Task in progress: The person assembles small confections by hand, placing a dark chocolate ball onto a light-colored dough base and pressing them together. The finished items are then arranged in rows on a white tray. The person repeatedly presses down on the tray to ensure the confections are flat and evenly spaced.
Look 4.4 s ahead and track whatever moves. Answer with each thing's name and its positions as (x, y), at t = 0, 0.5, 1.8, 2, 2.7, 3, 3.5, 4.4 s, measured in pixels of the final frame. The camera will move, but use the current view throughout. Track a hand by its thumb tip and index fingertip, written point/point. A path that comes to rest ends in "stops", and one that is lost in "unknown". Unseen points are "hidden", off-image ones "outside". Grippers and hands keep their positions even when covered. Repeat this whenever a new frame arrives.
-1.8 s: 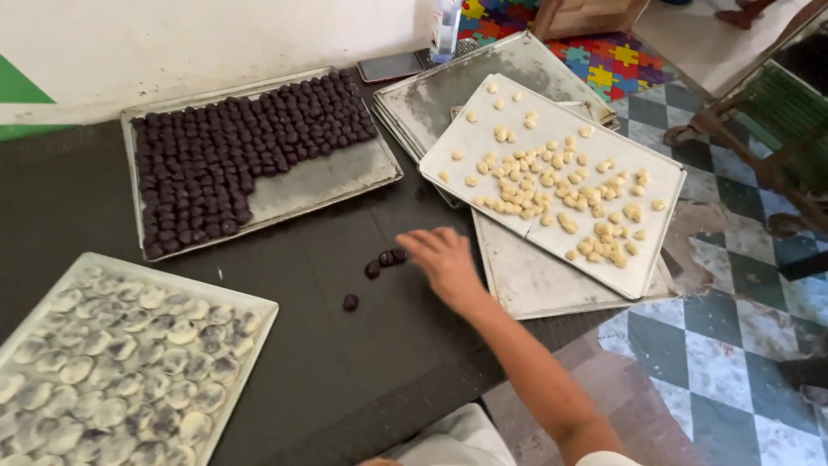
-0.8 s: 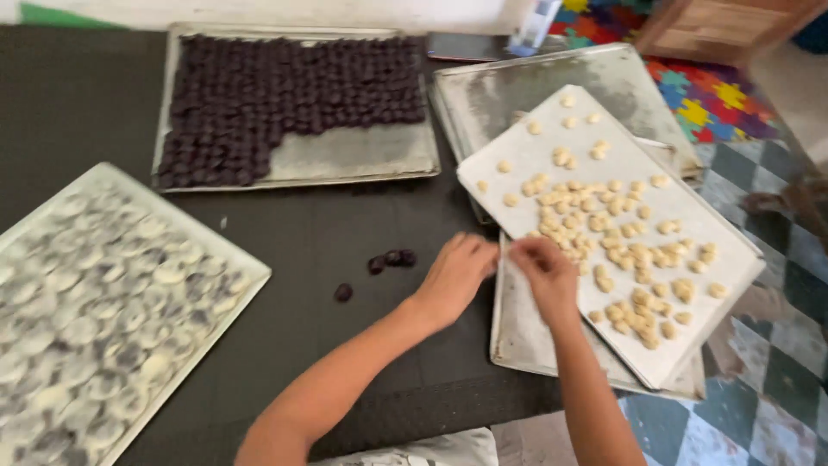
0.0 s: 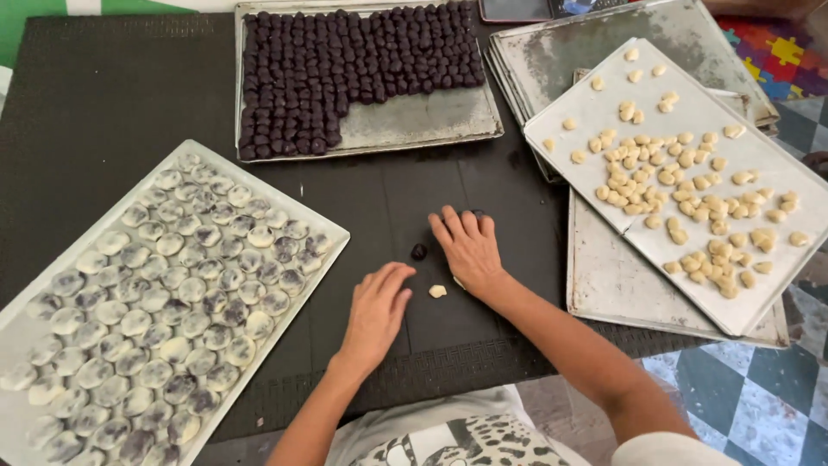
dark chocolate ball: (419, 251) (419, 251) (419, 251) (419, 251) (421, 251) (422, 251) (443, 287) (437, 289)
dark chocolate ball: (463, 216) (463, 216) (463, 216) (463, 216) (463, 216) (463, 235) (465, 279) hidden
left hand: (409, 287)/(415, 269) (411, 244)/(417, 233) (413, 311)/(413, 307) (418, 314)/(422, 310) (391, 248)/(393, 245) (425, 252)/(421, 240) (452, 298)/(448, 281) (379, 331)/(385, 311)
right hand: (450, 233)/(436, 214) (451, 232)/(456, 221) (454, 313)/(460, 311) (450, 284)/(449, 276) (405, 243)/(405, 233) (458, 215)/(454, 207) (467, 283)/(468, 278) (434, 260)/(429, 255)

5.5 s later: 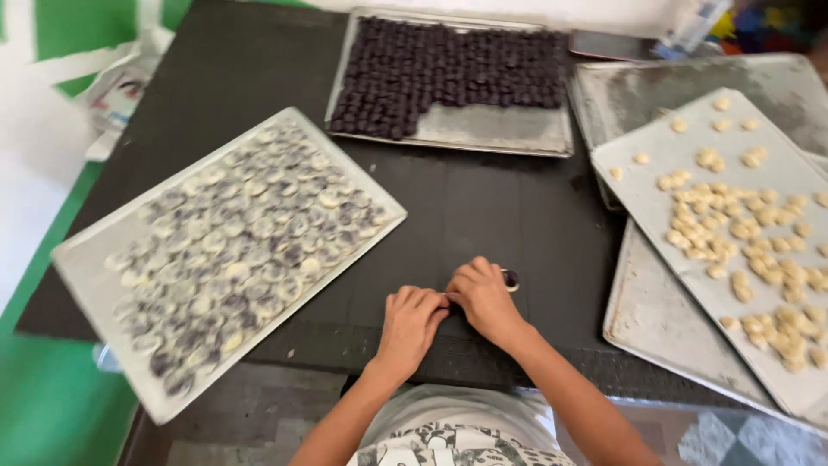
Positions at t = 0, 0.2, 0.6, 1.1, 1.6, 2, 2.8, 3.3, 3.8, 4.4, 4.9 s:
pale dough piece: (474, 285) (474, 285) (474, 285) (474, 285) (474, 285) (474, 285) (474, 285) (474, 285) (478, 286) (475, 286) (472, 268)
pale dough piece: hidden hidden (439, 308) (420, 293) (413, 312) (409, 303) stops
left hand: (447, 311)/(447, 307) (442, 313)/(439, 291) (440, 314)/(439, 299) (424, 296)/(429, 289) (416, 300)/(419, 292) (405, 310)/(402, 284) (406, 310)/(410, 305) (370, 285)/(367, 266) (479, 291)/(476, 284) (477, 297)/(472, 283) (470, 259)/(474, 256)
right hand: (446, 294)/(453, 297) (440, 306)/(448, 309) (440, 315)/(442, 306) (421, 303)/(419, 294) (414, 318)/(421, 304) (415, 313)/(419, 300) (411, 313)/(416, 311) (379, 288)/(375, 242) (479, 282)/(479, 279) (478, 290)/(479, 283) (476, 271)/(476, 256)

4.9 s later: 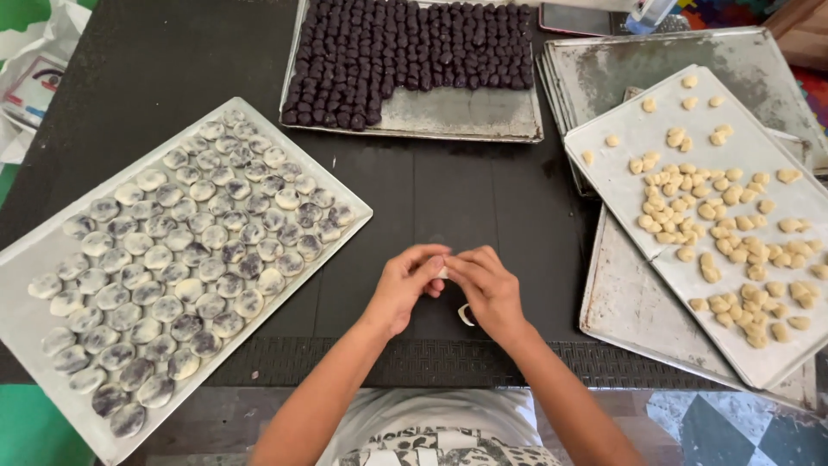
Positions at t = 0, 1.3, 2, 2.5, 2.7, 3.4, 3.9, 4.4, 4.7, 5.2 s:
pale dough piece: (442, 272) (427, 264) stops
pale dough piece: hidden hidden hidden (483, 286) (477, 283) (498, 261) (503, 287) (490, 277) stops
left hand: (440, 260)/(444, 256) (426, 274)/(422, 249) (398, 259)/(395, 247) (481, 288)/(480, 276) (483, 287)/(477, 275) (500, 262)/(500, 259) (503, 273)/(503, 274) (484, 282)/(483, 259) (487, 284)/(487, 281) (474, 311)/(474, 299)
right hand: (447, 276)/(446, 261) (432, 263)/(436, 264) (400, 237)/(397, 199) (482, 271)/(486, 272) (482, 282)/(482, 280) (494, 274)/(502, 259) (507, 282)/(507, 279) (498, 284)/(501, 274) (490, 281)/(497, 281) (464, 248)/(467, 212)

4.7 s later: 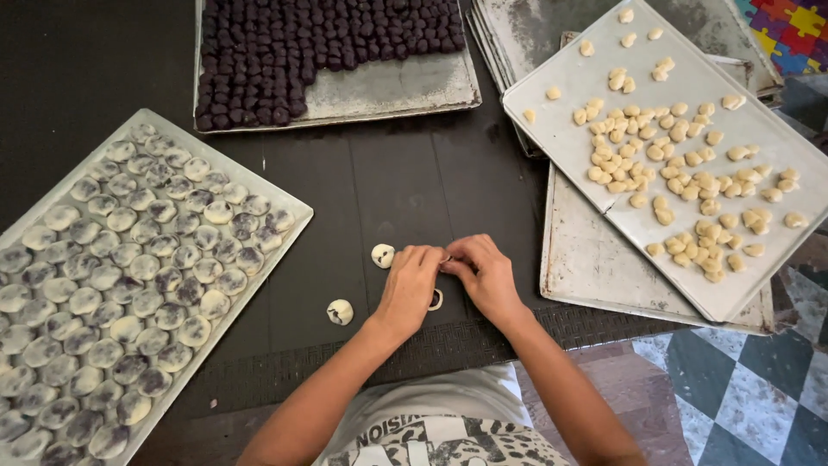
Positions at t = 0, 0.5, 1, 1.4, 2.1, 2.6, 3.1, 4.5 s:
white tray of flattened confections: (116, 290) (116, 290) (116, 290) (116, 290) (116, 290) (116, 290) (116, 290) (83, 297)
pale dough piece: (435, 299) (433, 299) (427, 301) (427, 302) (430, 308) (418, 305) (420, 313) hidden
left hand: (441, 266)/(441, 264) (430, 298)/(428, 286) (431, 311)/(425, 288) (428, 312)/(427, 298) (430, 294)/(430, 295) (412, 318)/(413, 287) (402, 324)/(408, 299) outside
right hand: (443, 263)/(450, 262) (412, 233)/(408, 195) (429, 304)/(427, 302) (429, 311)/(428, 300) (434, 318)/(431, 308) (424, 314)/(426, 302) (406, 307)/(401, 273) (282, 256)/(279, 237)

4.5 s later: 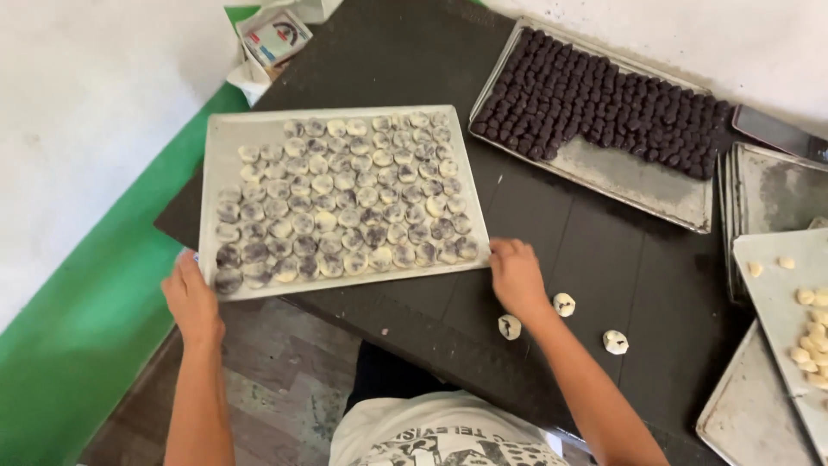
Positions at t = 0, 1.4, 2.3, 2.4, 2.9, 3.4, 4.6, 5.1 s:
left hand: (187, 261)/(192, 254) (405, 303)/(407, 289) (400, 299)/(396, 283) (401, 299)/(396, 282) (400, 296)/(395, 282) (399, 297)/(396, 284) (392, 298)/(389, 278) (390, 299)/(387, 280)
right hand: (491, 256)/(494, 241) (417, 278)/(436, 223) (405, 209)/(423, 163) (405, 203)/(423, 161) (396, 169)/(413, 126) (384, 148)/(401, 107) (390, 253)/(402, 198) (403, 282)/(415, 223)

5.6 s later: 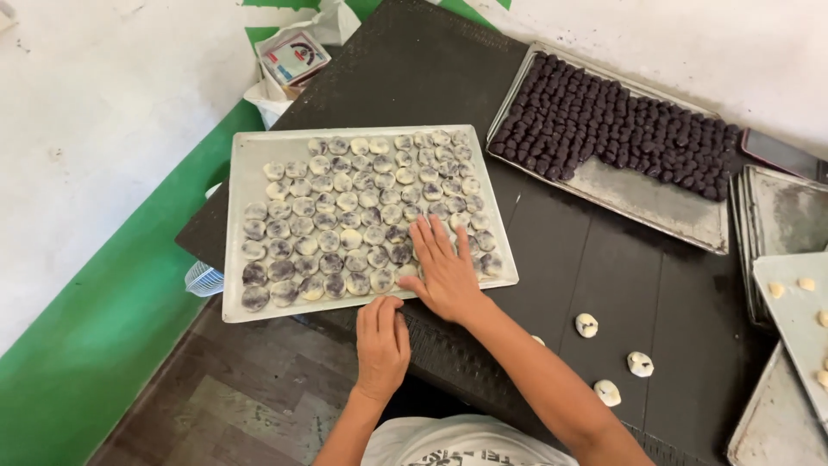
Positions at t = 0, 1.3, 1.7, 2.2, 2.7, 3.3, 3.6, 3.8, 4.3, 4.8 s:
left hand: (399, 314)/(403, 305) (409, 311)/(405, 296) (412, 311)/(405, 299) (410, 311)/(405, 299) (409, 311)/(405, 297) (405, 311)/(403, 296) (404, 316)/(402, 300) (381, 322)/(388, 309) (372, 321)/(381, 315) (378, 312)/(384, 308)
right hand: (399, 279)/(412, 226) (383, 201)/(393, 156) (382, 174)/(397, 135) (358, 172)/(367, 134) (357, 169)/(371, 132) (375, 222)/(382, 177) (377, 264)/(384, 214) (382, 283)/(388, 230) (400, 301)/(411, 246) (391, 243)/(408, 196)

